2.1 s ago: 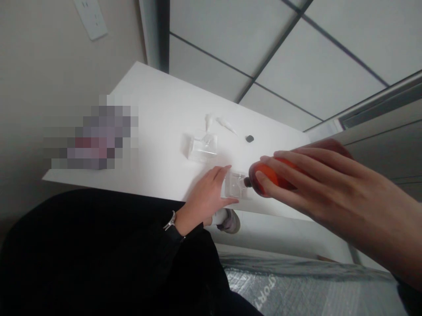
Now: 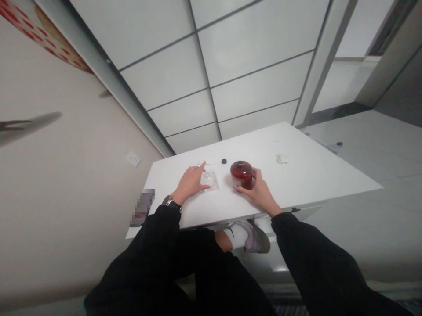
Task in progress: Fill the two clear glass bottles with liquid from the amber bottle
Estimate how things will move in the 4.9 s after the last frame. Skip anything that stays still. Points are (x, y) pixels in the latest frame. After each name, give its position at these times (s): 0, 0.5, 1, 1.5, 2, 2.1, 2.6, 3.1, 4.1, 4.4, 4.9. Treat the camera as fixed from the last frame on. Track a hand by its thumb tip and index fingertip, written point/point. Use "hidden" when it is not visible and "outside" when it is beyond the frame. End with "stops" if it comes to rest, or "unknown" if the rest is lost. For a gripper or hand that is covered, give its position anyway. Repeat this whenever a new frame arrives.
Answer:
amber bottle: (241, 175) (235, 175) (227, 173) (224, 170) stops
black bottle cap: (224, 161) (224, 161) (224, 161) (224, 161) (226, 153) (226, 145) (221, 158) stops
clear square glass bottle: (187, 186) (189, 184) (192, 183) (194, 182) stops
left hand: (208, 187)/(207, 163) (196, 193)/(191, 166) (198, 191)/(196, 166) (203, 188)/(199, 164) stops
right hand: (235, 187)/(246, 169) (233, 189)/(244, 170) (227, 185)/(233, 170) (225, 153)/(225, 153) (223, 155)/(223, 153) (222, 149)/(223, 142) (219, 161)/(221, 157) (217, 163)/(217, 156) (217, 163)/(213, 161) stops

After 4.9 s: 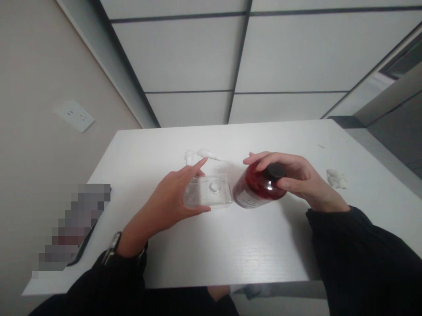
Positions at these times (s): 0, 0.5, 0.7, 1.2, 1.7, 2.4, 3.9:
white pump dispenser top: (189, 157) (189, 157) (186, 155) (136, 148) (167, 168) (180, 182) hidden
left hand: (210, 206)/(208, 160) (183, 144)/(178, 139) (197, 157)/(194, 152) (158, 151)/(143, 142) (183, 173)/(166, 165) (202, 148)/(207, 142) (209, 182)/(237, 187)
right hand: (272, 183)/(255, 174) (322, 130)/(273, 134) (315, 124)/(280, 131) (303, 125)/(282, 131) (298, 125)/(277, 131) (297, 125)/(276, 130) (283, 133)/(277, 130)

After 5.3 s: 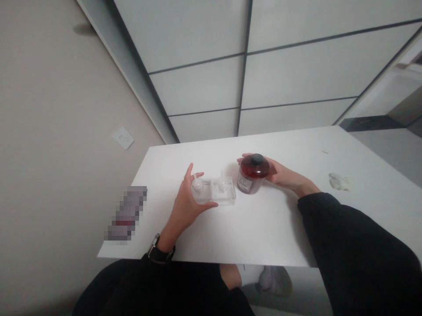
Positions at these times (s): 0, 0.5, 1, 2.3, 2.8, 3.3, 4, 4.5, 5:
amber bottle: (253, 173) (253, 172) (252, 173) (253, 183) stops
black bottle cap: (256, 160) (257, 158) (256, 159) (259, 171) stops
clear square glass bottle: (202, 191) (205, 186) (204, 183) (201, 191) stops
white pump dispenser top: (198, 184) (198, 179) (198, 176) (189, 174) (189, 174) (191, 173) (190, 174) (189, 173) (187, 171)
left hand: (218, 203)/(191, 162) (219, 198)/(201, 154) (217, 193)/(198, 152) (189, 180)/(191, 170) (190, 180)/(190, 170) (192, 180)/(192, 170) (190, 182)/(191, 170) (189, 181)/(190, 170) (188, 178)/(190, 168)
right hand: (271, 180)/(242, 156) (272, 175)/(242, 155) (266, 177)/(242, 158) (277, 160)/(243, 163) (276, 153)/(245, 161) (277, 152)/(245, 161) stops

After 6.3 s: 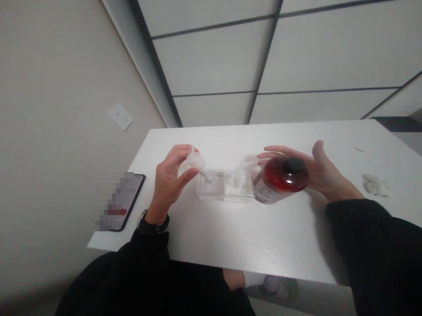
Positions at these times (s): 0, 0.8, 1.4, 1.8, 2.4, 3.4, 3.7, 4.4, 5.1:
white pump dispenser top: (240, 176) (240, 176) (240, 176) (240, 176) (240, 176) (240, 176) (240, 176) (240, 176) (243, 164)
left hand: (199, 170)/(199, 157) (198, 167)/(199, 157) (197, 169)/(199, 155) (197, 166)/(199, 156) (190, 166)/(194, 155) (193, 160)/(190, 156) (194, 166)/(193, 163) (213, 167)/(215, 151) (252, 175)/(258, 147)
right hand: (312, 137)/(266, 151) (313, 136)/(265, 152) (310, 138)/(265, 152) (318, 137)/(266, 152) (302, 135)/(316, 157) (322, 125)/(320, 152) (321, 125)/(320, 151) (322, 124)/(320, 152) (328, 123)/(319, 151)

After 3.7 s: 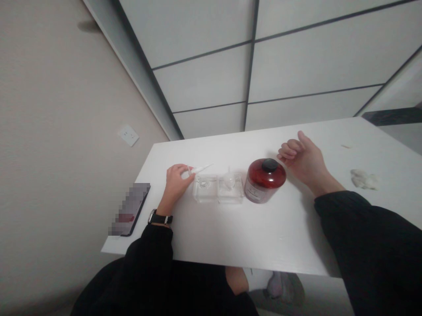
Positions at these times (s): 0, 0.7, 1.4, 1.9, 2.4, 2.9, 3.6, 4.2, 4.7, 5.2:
white pump dispenser top: (229, 181) (229, 181) (225, 168) (223, 167) (224, 166) (221, 165) (192, 146) (213, 155) hidden hidden
left hand: (193, 174)/(192, 171) (204, 173)/(206, 159) (233, 176)/(235, 153) (228, 175)/(225, 149) (227, 172)/(224, 149) (225, 171)/(223, 150) (200, 149)/(197, 130) (218, 164)/(222, 151) (276, 167)/(293, 168) (272, 172)/(278, 164)
right hand: (295, 129)/(302, 152) (297, 128)/(302, 152) (301, 127)/(301, 152) (302, 126)/(302, 150) (304, 125)/(304, 150) (304, 123)/(305, 150) (307, 123)/(305, 149) (307, 123)/(302, 148) (298, 175)/(255, 156) (288, 177)/(253, 159)

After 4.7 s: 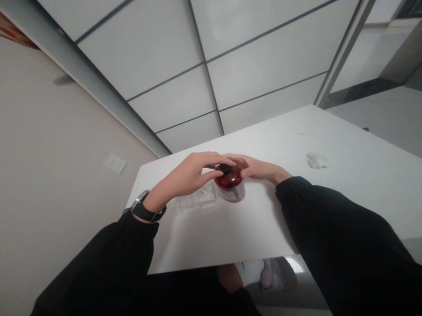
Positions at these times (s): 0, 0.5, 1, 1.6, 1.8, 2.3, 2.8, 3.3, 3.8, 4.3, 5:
amber bottle: (230, 183) (231, 182) (230, 186) (228, 182) (229, 182) (229, 182) (238, 186) (235, 220) (214, 223) (211, 219) (209, 221)
clear square glass bottle: (186, 201) (186, 201) (186, 201) (186, 201) (186, 201) (186, 201) (182, 204) (187, 203) (173, 213) (157, 225) (151, 229)
left hand: (224, 172)/(238, 169) (225, 176)/(232, 167) (224, 177)/(229, 173) (221, 163)/(224, 163) (224, 165)/(226, 167) (212, 158)/(213, 154) (190, 208)/(178, 186) (196, 213)/(181, 186) (182, 229)/(170, 197) (165, 242)/(157, 201) (164, 247)/(164, 205)
right hand: (242, 175)/(215, 164) (236, 178)/(215, 167) (236, 182)/(215, 172) (237, 181)/(213, 169) (238, 180)/(213, 169) (238, 180)/(214, 168) (236, 184)/(225, 172) (234, 228)/(229, 200) (202, 251)/(212, 207) (204, 244)/(206, 204) (202, 246)/(201, 205)

